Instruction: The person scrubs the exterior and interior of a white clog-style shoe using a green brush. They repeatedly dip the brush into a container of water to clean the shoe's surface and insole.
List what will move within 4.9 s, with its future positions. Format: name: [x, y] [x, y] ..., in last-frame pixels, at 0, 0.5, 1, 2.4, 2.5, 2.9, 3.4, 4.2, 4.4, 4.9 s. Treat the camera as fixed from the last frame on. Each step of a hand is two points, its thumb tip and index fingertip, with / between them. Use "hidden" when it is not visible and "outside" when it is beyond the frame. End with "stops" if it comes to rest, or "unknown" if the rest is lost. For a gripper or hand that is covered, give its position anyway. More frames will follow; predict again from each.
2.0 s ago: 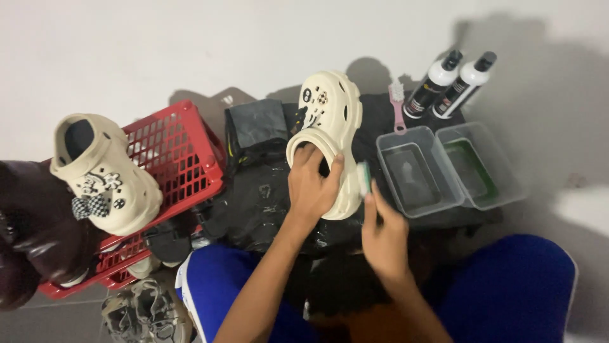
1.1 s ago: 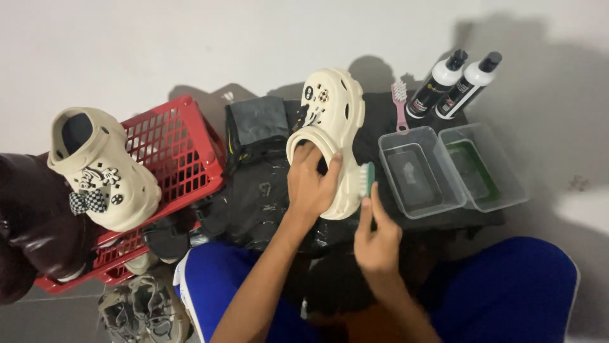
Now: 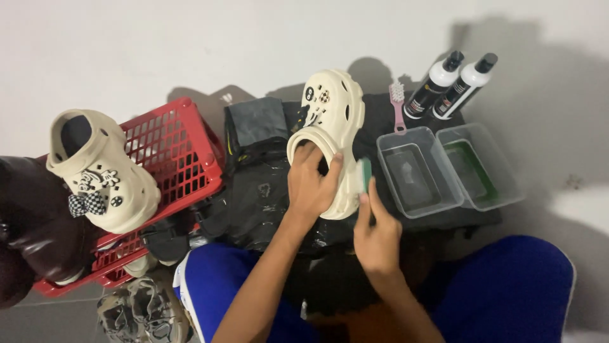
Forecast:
green scrub brush: [365, 186] [363, 183] [352, 207] [356, 191] [356, 179] [356, 187] [366, 203] [369, 196] [371, 205] [368, 180]
right hand: [363, 201]/[372, 182] [362, 204]/[368, 181] [351, 234]/[357, 206] [357, 212]/[360, 188] [355, 202]/[361, 177] [353, 210]/[362, 186] [361, 225]/[372, 201] [366, 216]/[373, 191] [367, 222]/[375, 201] [366, 194]/[375, 173]

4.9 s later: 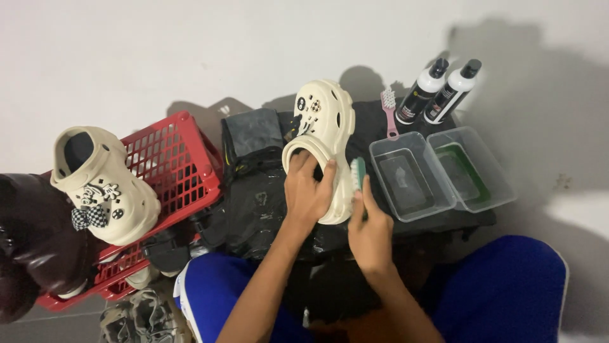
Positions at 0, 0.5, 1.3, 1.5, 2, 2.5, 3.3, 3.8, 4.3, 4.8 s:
green scrub brush: [360, 185] [360, 196] [361, 209] [355, 228] [358, 206] [359, 214] [360, 212] [357, 222] [362, 212] [364, 191]
right hand: [358, 199]/[366, 178] [356, 217]/[368, 193] [354, 232]/[364, 206] [349, 248]/[359, 224] [351, 228]/[363, 203] [350, 237]/[364, 211] [354, 235]/[364, 208] [353, 243]/[362, 219] [358, 230]/[365, 206] [365, 204]/[370, 184]

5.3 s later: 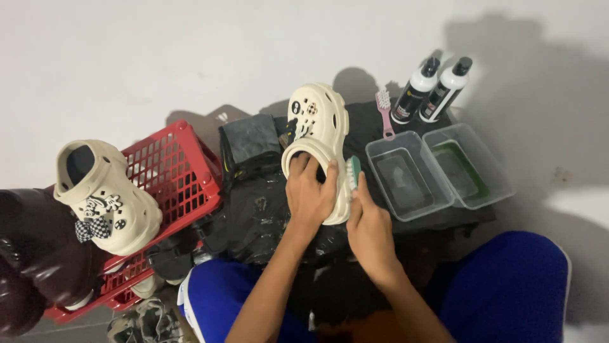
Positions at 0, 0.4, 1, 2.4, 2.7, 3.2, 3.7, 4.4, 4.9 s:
white clog with charms: [318, 152] [319, 154] [321, 156] [320, 155] [322, 158] [318, 156] [322, 151] [332, 159] [323, 168]
green scrub brush: [355, 183] [356, 183] [356, 213] [361, 203] [356, 226] [418, 175] [417, 171] [378, 217] [382, 214]
left hand: [333, 166]/[323, 154] [335, 166]/[324, 157] [334, 167]/[326, 159] [334, 168]/[325, 158] [335, 171]/[327, 160] [319, 165]/[326, 160] [319, 168]/[307, 151] [337, 165]/[342, 157] [336, 159]/[342, 149]
right hand: [356, 205]/[362, 178] [357, 204]/[363, 177] [352, 236]/[359, 208] [357, 220]/[366, 197] [352, 247]/[363, 223] [421, 180]/[422, 171] [421, 169]/[420, 171] [380, 241]/[383, 215] [382, 235]/[387, 212]

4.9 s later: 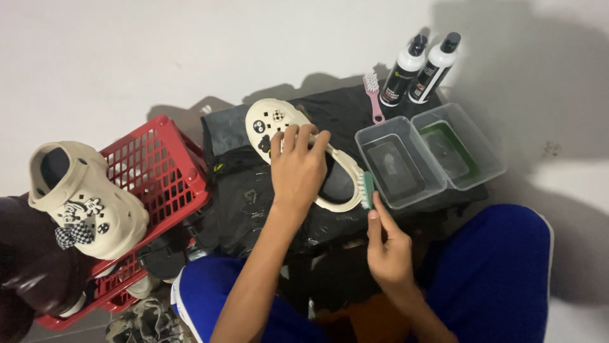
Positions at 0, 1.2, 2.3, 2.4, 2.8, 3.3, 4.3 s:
green scrub brush: [368, 198] [366, 190] [368, 185] [364, 193] [361, 199] [353, 216] [361, 177]
right hand: [370, 220]/[373, 196] [359, 212]/[367, 185] [361, 203]/[371, 180] [354, 216]/[366, 190] [350, 219]/[363, 195] [344, 235]/[357, 212] [359, 196]/[364, 178]

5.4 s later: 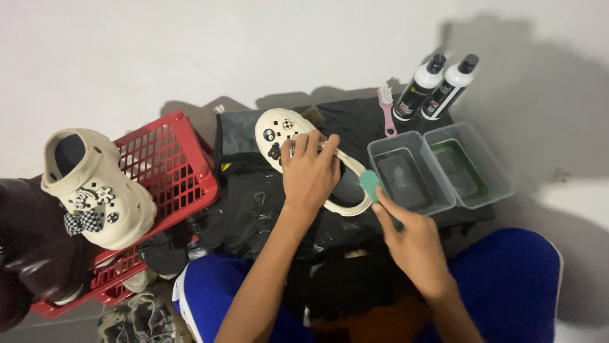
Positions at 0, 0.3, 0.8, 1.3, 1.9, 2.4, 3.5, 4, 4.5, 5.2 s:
green scrub brush: [377, 193] [363, 171] [362, 167] [359, 165] [366, 174] [366, 175] [376, 213] [376, 214] [383, 203] [372, 170]
left hand: [330, 150]/[332, 145] [329, 151]/[331, 145] [332, 150]/[335, 142] [330, 149]/[335, 144] [329, 150]/[334, 142] [331, 150]/[333, 137] [331, 147]/[338, 139] [332, 148]/[338, 140] [336, 148]/[337, 134] [328, 147]/[336, 141]
right hand: [377, 208]/[377, 190] [362, 184]/[364, 165] [362, 179]/[363, 161] [362, 174]/[360, 159] [364, 187]/[365, 169] [365, 194]/[368, 173] [373, 227]/[378, 208] [372, 228]/[379, 209] [376, 220]/[385, 199] [374, 179]/[371, 165]

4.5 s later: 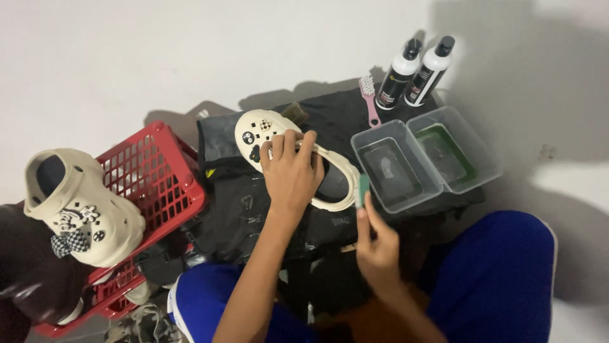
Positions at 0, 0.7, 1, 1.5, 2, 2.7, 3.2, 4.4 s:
green scrub brush: [364, 199] [348, 168] [349, 167] [346, 164] [353, 169] [362, 196] [348, 217] [337, 220]
right hand: [357, 217]/[365, 194] [351, 176]/[347, 162] [351, 173]/[347, 161] [351, 172]/[345, 158] [357, 172]/[351, 161] [356, 212]/[361, 191] [334, 240]/[354, 213] [312, 239]/[345, 214]

